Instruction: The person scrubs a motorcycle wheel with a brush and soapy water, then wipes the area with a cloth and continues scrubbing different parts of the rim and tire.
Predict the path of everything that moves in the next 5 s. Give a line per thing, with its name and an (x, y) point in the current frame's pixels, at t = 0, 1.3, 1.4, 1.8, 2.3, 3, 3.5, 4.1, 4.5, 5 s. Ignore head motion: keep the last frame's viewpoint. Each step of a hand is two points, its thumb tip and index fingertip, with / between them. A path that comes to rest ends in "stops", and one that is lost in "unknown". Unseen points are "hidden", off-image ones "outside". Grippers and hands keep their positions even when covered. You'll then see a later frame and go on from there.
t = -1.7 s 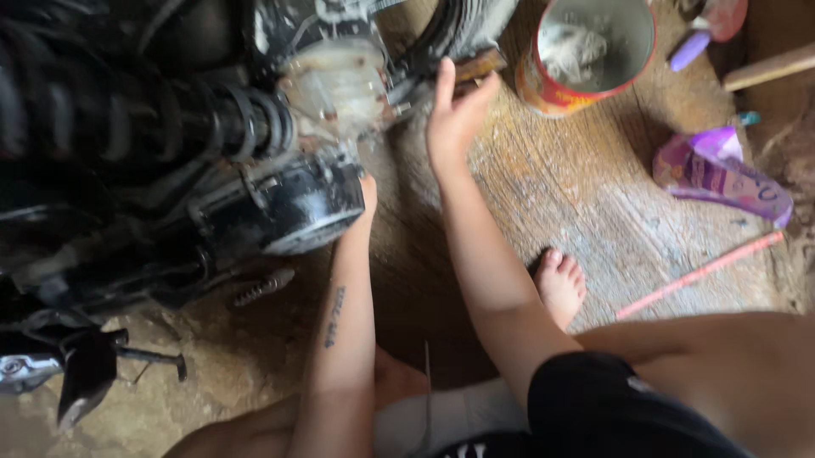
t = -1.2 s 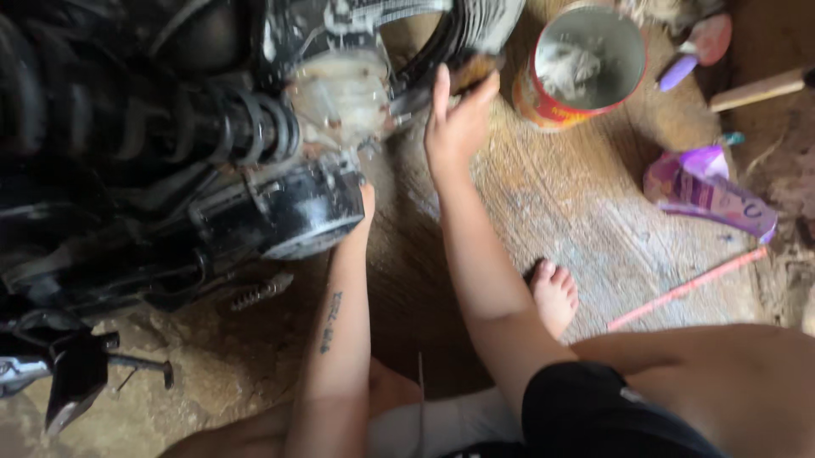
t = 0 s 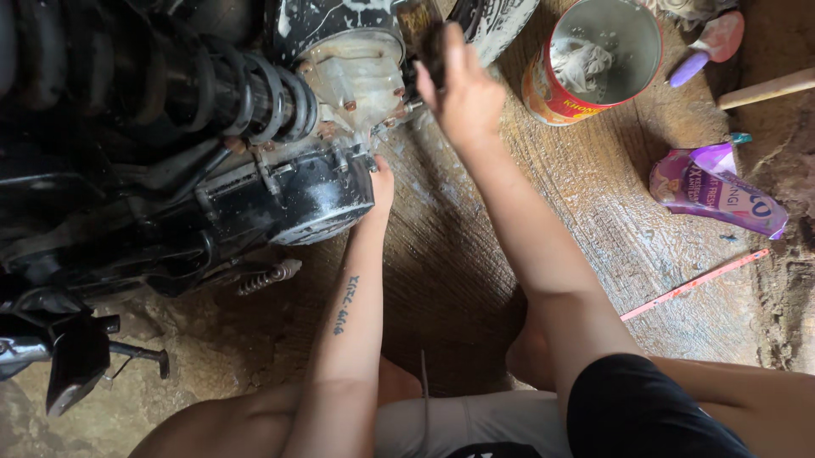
wooden scrub brush: (433, 51) (435, 70) (433, 72) (447, 100) (426, 115) (431, 104) (446, 83) (515, 40) (503, 64) (538, 2)
left hand: (376, 154)/(359, 143) (385, 157)/(367, 150) (384, 155)/(365, 147) (375, 156)/(362, 126) (366, 159)/(354, 142) (359, 171)/(350, 153) (358, 173)/(347, 153) (367, 171)/(355, 159) (368, 159)/(351, 131) (368, 158)/(350, 131)
right hand: (422, 64)/(457, 21) (425, 112)/(439, 71) (421, 111)/(440, 79) (439, 114)/(458, 106) (408, 117)/(422, 123) (419, 102)/(432, 105) (429, 85)/(447, 89) (508, 30)/(502, 50) (505, 43)/(492, 58) outside

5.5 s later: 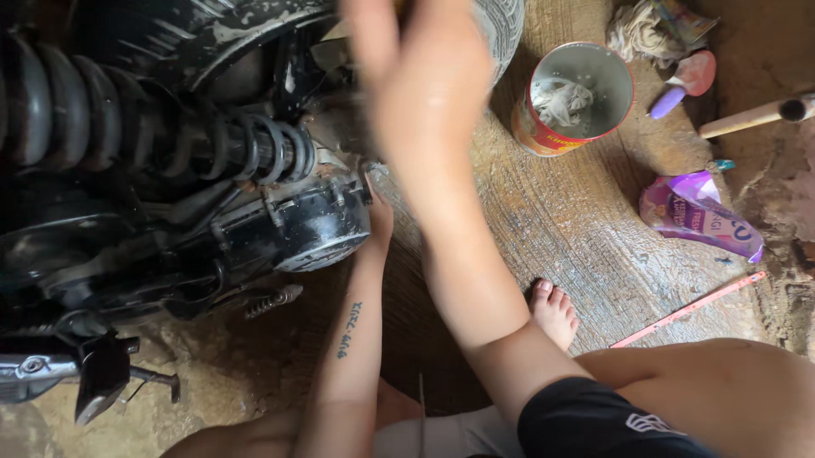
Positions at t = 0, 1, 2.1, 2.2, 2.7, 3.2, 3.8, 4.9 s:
wooden scrub brush: hidden hidden (445, 143) (429, 148) (446, 122) (438, 122) (428, 140) (415, 158)
left hand: (377, 190)/(362, 171) (383, 192)/(365, 172) (375, 190)/(359, 167) (371, 189)/(357, 174) (356, 191)/(345, 175) (355, 195)/(345, 181) (358, 191)/(347, 177) (409, 174)/(382, 155)
right hand: outside outside (432, 135)/(456, 147) (412, 148)/(445, 153) (432, 120)/(462, 124) (426, 120)/(451, 123) (413, 138)/(448, 132) (425, 185)/(440, 172)

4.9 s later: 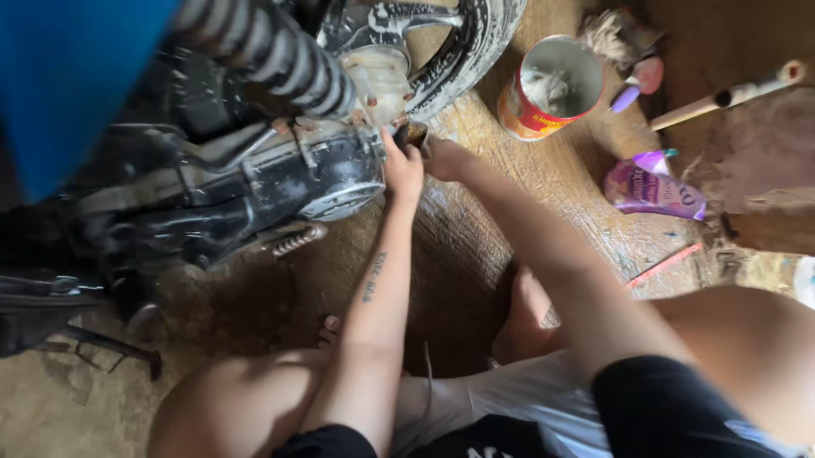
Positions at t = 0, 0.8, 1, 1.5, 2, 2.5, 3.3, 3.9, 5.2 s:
wooden scrub brush: (411, 135) (431, 123) hidden hidden hidden (429, 99) (460, 74) (463, 63) (465, 68)
motorcycle rear wheel: (382, 36) (371, 21) (386, 29) (361, 41) (371, 45) (384, 11) (395, 7) (396, 5) outside
left hand: (409, 147)/(382, 129) (459, 124)/(406, 105) (461, 121)/(404, 100) (459, 96)/(402, 83) (453, 97)/(411, 84) (475, 76)/(426, 66) (525, 23)/(467, 12) (532, 10)/(482, 4) (467, 83)/(454, 69)
right hand: (418, 162)/(431, 152) (513, 39)/(518, 26) (509, 48)/(512, 23) (513, 56)/(472, 42) (492, 58)/(468, 44) (527, 11)/(500, 2) (542, 1)/(501, 6) (517, 30)/(494, 27) outside

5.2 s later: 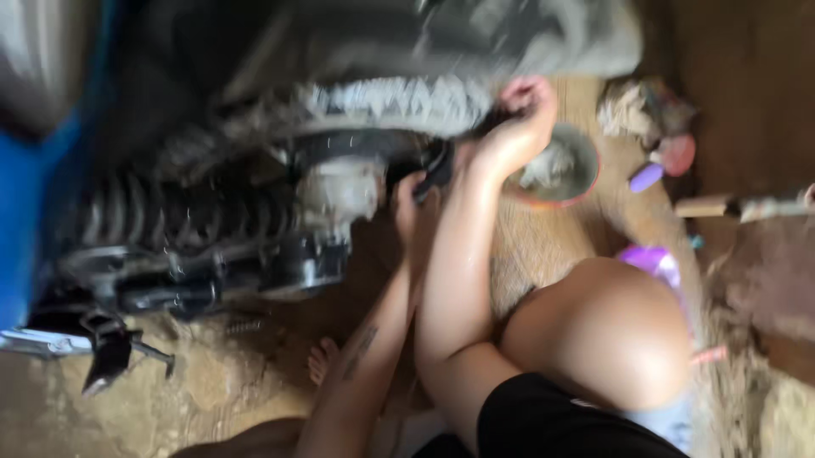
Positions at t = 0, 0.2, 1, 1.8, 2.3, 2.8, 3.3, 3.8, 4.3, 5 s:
wooden scrub brush: (436, 172) (432, 180) (422, 208) (573, 201) (543, 179) (522, 182) (527, 213) (403, 196) (385, 178) (326, 166)
motorcycle rear wheel: (334, 137) (333, 118) (350, 145) stops
red and orange tin can: (556, 167) (556, 167) (556, 167) (554, 189) (548, 196) (548, 195) (557, 199) stops
left hand: (435, 186)/(424, 172) (437, 198)/(440, 179) (414, 218)/(409, 198) (502, 200)/(495, 194) (522, 223)/(515, 219) (519, 221)/(515, 216) (509, 222)/(504, 216) (365, 277)/(368, 250) (338, 245)/(332, 200) (362, 285)/(365, 240)
right hand: (553, 90)/(537, 87) (576, 89)/(559, 93) (427, 227)/(445, 204) (571, 218)/(570, 219) (521, 183)/(529, 199) (531, 189)/(540, 187) (523, 213)/(540, 204) (397, 199)/(410, 187) (378, 199)/(397, 175) (348, 206)/(335, 156)

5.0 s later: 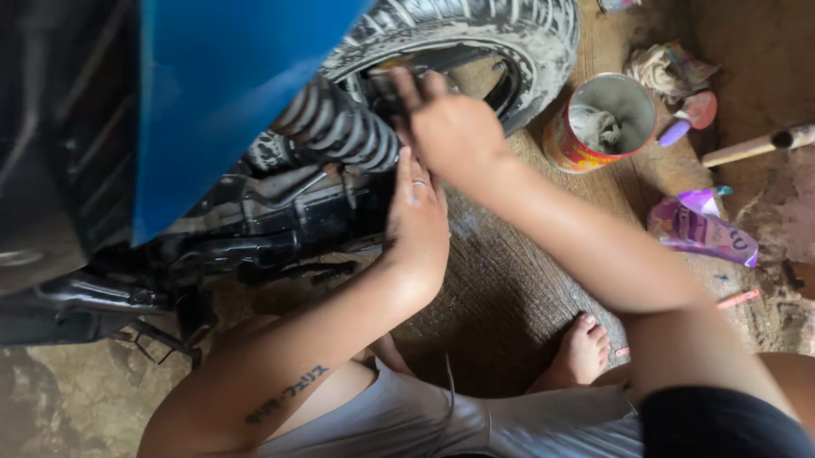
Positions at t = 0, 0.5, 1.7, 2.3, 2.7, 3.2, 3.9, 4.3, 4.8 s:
wooden scrub brush: (395, 79) (417, 93) (468, 96) (458, 87) (468, 83) (477, 75) (454, 92) (470, 88) (460, 87)
left hand: (429, 213)/(430, 166) (426, 215)/(427, 164) (417, 117)/(408, 59) (418, 97)/(411, 57) (415, 101)/(409, 57) (410, 101)/(404, 58) (406, 97)/(397, 57) (400, 101)/(390, 61) (401, 99)/(389, 61)
right hand: (415, 125)/(405, 67) (417, 100)/(429, 51) (470, 110)/(479, 84) (468, 89)/(465, 68) (495, 78)/(462, 89) (498, 66)/(466, 84) (452, 116)/(472, 81) (507, 132)/(477, 89) (484, 128)/(468, 83)

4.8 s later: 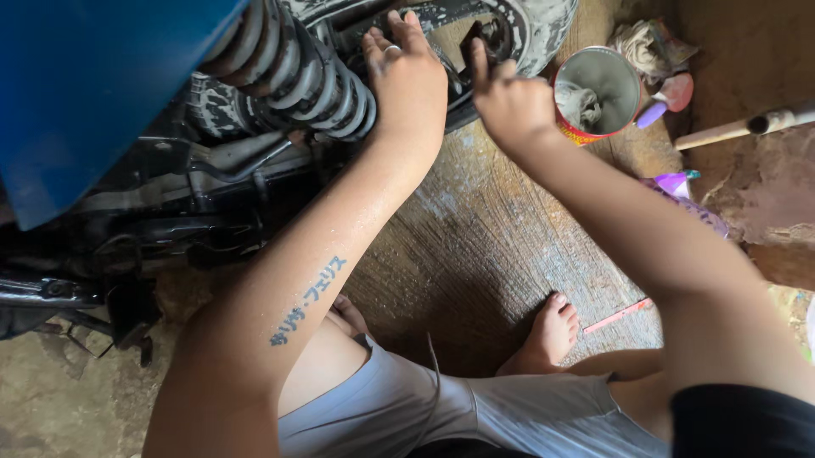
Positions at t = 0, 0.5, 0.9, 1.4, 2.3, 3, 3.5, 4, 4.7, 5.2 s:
wooden scrub brush: (472, 46) (461, 51) (462, 99) (455, 101) (444, 104) (512, 106) (529, 96) (565, 57) (558, 58) (561, 45)
left hand: (410, 55)/(400, 9) (413, 62)/(399, 17) (408, 64)/(397, 28) (406, 55)/(399, 34) (414, 58)/(405, 24) (417, 55)/outside (421, 49)/outside (421, 50)/outside (425, 47)/outside (426, 50)/outside
right hand: (494, 93)/(482, 43) (482, 91)/(474, 40) (469, 140)/(477, 93) (418, 164)/(415, 131) (465, 140)/(458, 107) (490, 102)/(528, 106) (502, 98)/(540, 99) (534, 61)/(586, 58) (527, 59)/(583, 55) (528, 45)/(594, 35)

